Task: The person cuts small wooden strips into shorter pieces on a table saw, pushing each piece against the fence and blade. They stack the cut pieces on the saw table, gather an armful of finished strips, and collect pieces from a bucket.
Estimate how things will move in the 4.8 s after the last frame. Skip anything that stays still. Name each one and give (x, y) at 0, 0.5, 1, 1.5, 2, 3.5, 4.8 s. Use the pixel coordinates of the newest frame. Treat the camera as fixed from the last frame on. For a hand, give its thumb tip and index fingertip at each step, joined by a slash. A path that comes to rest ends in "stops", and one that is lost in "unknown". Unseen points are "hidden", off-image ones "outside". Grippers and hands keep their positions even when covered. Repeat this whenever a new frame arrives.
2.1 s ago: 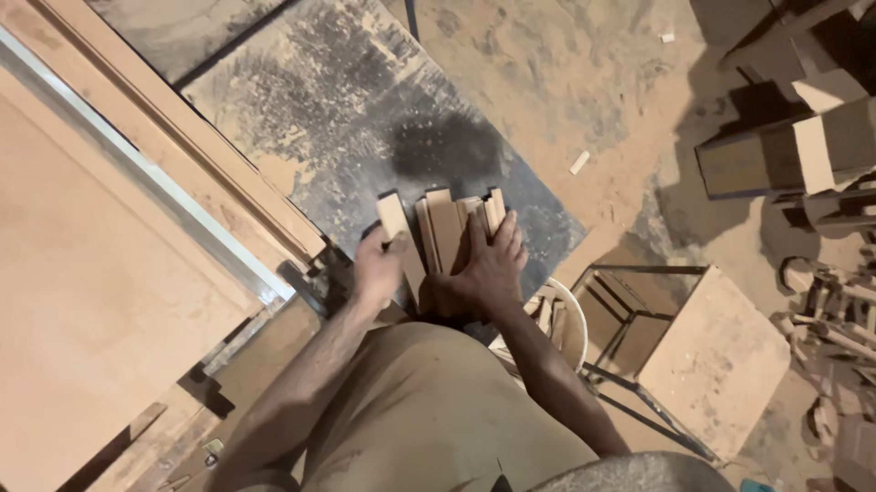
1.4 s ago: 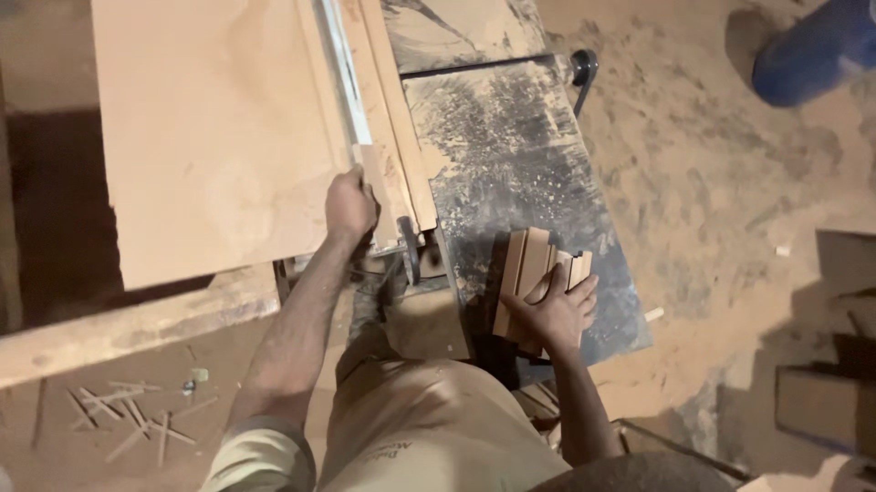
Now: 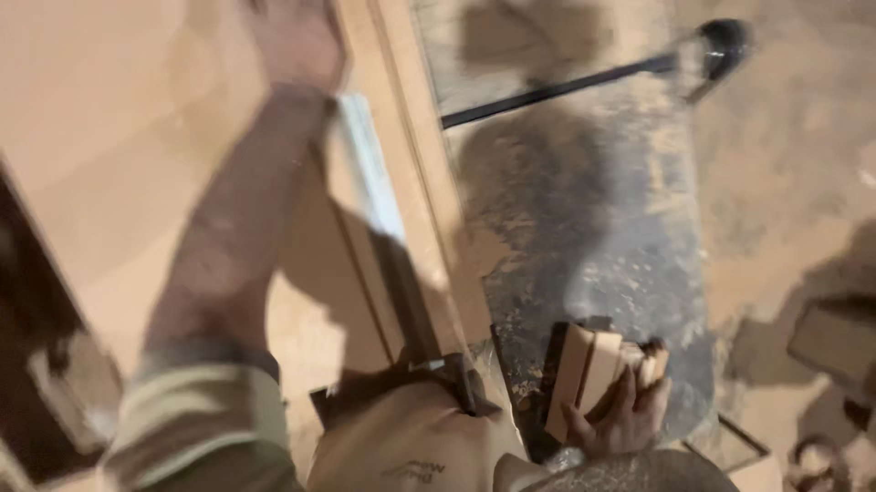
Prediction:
bundle of wooden strips: (602, 376) (585, 363) (591, 351) (595, 348) (600, 350) (599, 381) (573, 366)
flat wooden strip: hidden (553, 367) (550, 368) (530, 375) (392, 300) (337, 95) (303, 114)
left hand: (313, 20)/outside (453, 197)/(478, 178) (542, 370)/(549, 332) (529, 382)/(527, 342) (404, 297)/(389, 277) (329, 71)/(314, 32) (564, 370)/(530, 326)
right hand: (564, 402)/(628, 368) (552, 387)/(623, 358) (551, 363)/(618, 327) (550, 366)/(618, 324) (558, 359)/(621, 320) (563, 396)/(622, 364) (603, 379)/(612, 378)

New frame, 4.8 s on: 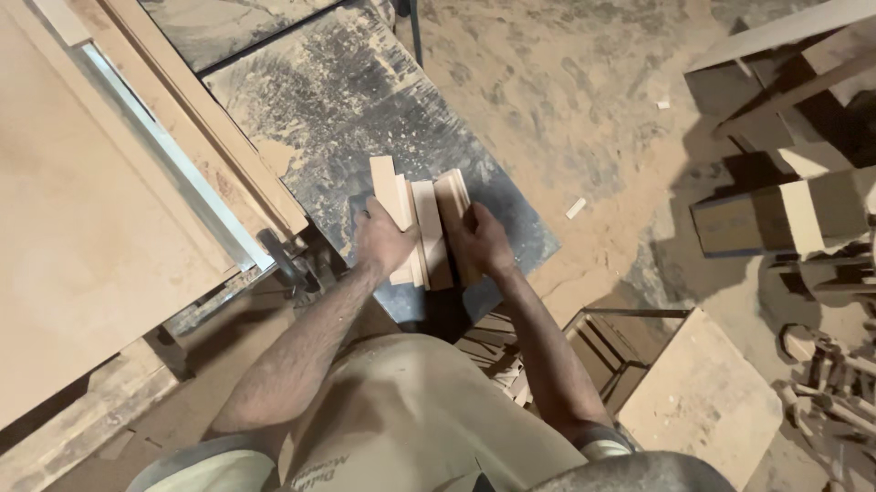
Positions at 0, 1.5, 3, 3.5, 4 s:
left hand: (417, 229)/(373, 206) (409, 238)/(405, 216) (409, 239)/(384, 223) (382, 233)/(375, 215) (348, 245)/(334, 213)
right hand: (455, 225)/(466, 226) (421, 279)/(466, 224) (417, 247)/(445, 200) (399, 260)/(437, 192) (407, 246)/(438, 188)

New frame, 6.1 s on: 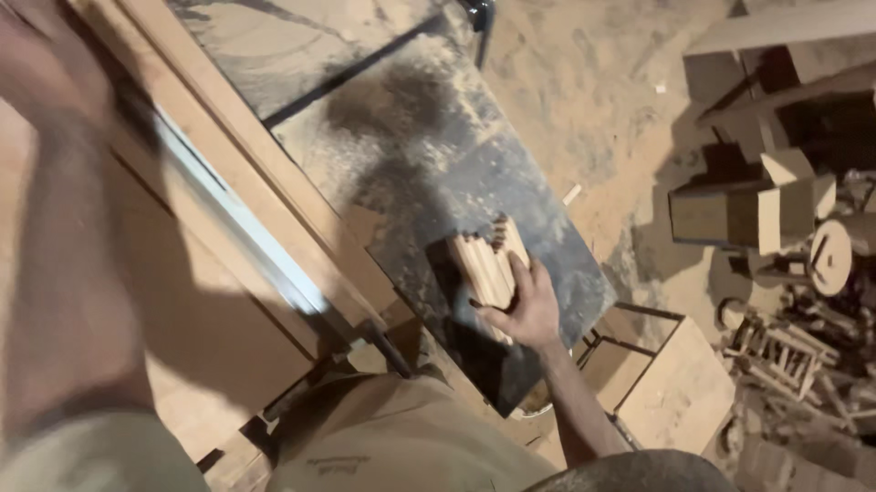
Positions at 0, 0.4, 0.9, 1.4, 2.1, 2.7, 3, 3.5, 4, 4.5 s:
bundle of wooden strips: (490, 273) (487, 253) (482, 243) (491, 255) (496, 262) (491, 265) (486, 262) (483, 257) (488, 252) (494, 260)
flat wooden strip: hidden hidden (300, 292) (314, 278) (230, 190) (84, 42) (85, 48) (85, 48) (85, 48) hidden
flat wooden strip: hidden hidden hidden hidden hidden hidden hidden (391, 256) (311, 285) (253, 223)
right hand: (483, 309)/(516, 253) (475, 274)/(497, 227) (468, 269)/(495, 223) (476, 284)/(498, 236) (486, 301)/(513, 250) (481, 299)/(511, 250) (475, 292)/(505, 245) (475, 283)/(498, 238) (476, 279)/(497, 232) (483, 290)/(504, 242)

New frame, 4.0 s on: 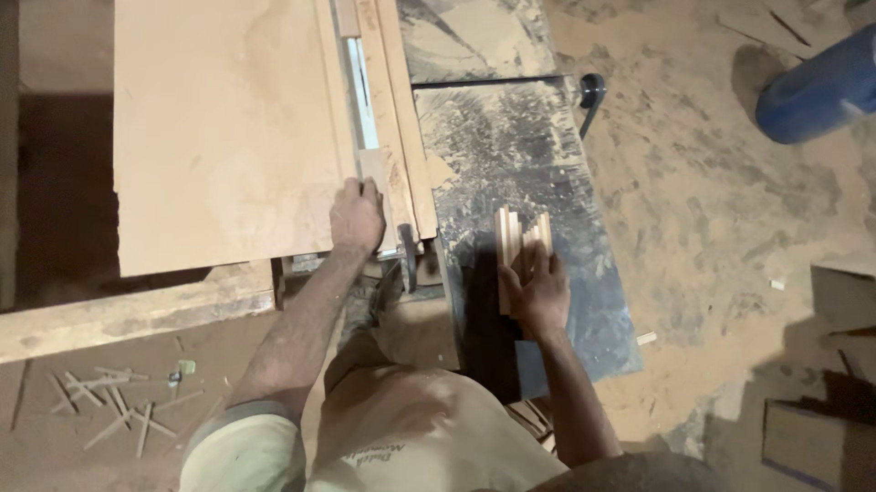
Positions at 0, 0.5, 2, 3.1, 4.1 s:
bundle of wooden strips: (523, 256) (525, 263) (517, 256) (520, 235) (504, 245)
flat wooden strip: (379, 195) (368, 140) (347, 9) hidden hidden
flat wooden strip: hidden hidden (484, 242) (371, 149) hidden
left hand: (378, 195)/(370, 179) (368, 150)/(363, 127) (480, 231)/(476, 218) (366, 165)/(360, 143) unknown
right hand: (503, 272)/(538, 244) (505, 284)/(540, 251) (482, 304)/(534, 269) (495, 285)/(522, 256) (484, 296)/(514, 265)

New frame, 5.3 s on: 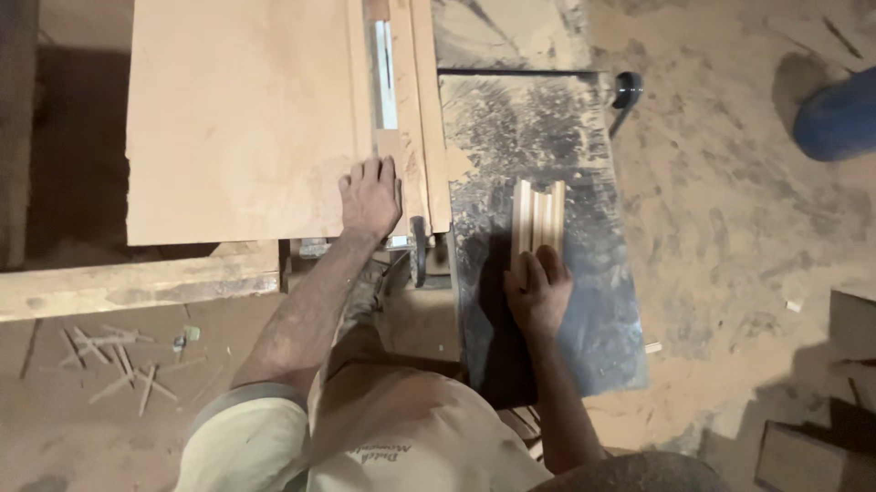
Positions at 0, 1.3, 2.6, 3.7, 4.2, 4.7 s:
bundle of wooden strips: (538, 232) (529, 256) (543, 234) (536, 273) (540, 245) (542, 235)
flat wooden strip: hidden hidden (395, 199) (362, 35) outside outside
flat wooden strip: hidden hidden hidden hidden (528, 215) (406, 149)
right hand: (509, 273)/(527, 254) (498, 307)/(524, 283) (516, 276)/(530, 252) (507, 317)/(528, 293) (492, 298)/(525, 266) (512, 279)/(528, 258)

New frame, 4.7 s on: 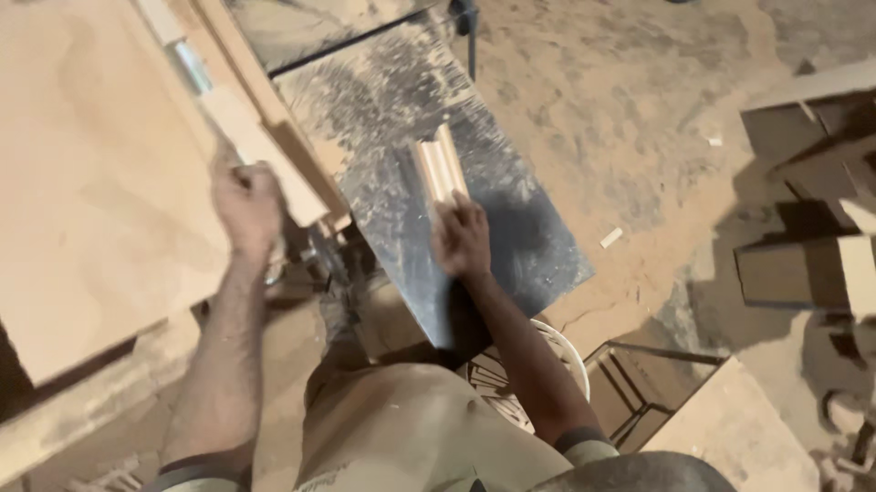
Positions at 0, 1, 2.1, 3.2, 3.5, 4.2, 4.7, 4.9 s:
bundle of wooden strips: (442, 175) (451, 177) (452, 198) (444, 178) stops
flat wooden strip: (263, 154) (245, 167) hidden (145, 27) stops
flat wooden strip: hidden hidden hidden (315, 179) (302, 200) (286, 201) (293, 203) (298, 211)
left hand: (270, 172)/(243, 146) (278, 179)/(254, 158) (192, 12)/(164, 8) (306, 185)/(314, 184) (292, 205)/(305, 206) (277, 194)/(272, 186) (305, 216)/(280, 204) (317, 236)/(286, 217)
right hand: (437, 228)/(439, 202) (446, 231)/(446, 203) (447, 252)/(455, 222) (436, 227)/(442, 194) (437, 227)/(442, 194) (446, 223)/(444, 195) stops

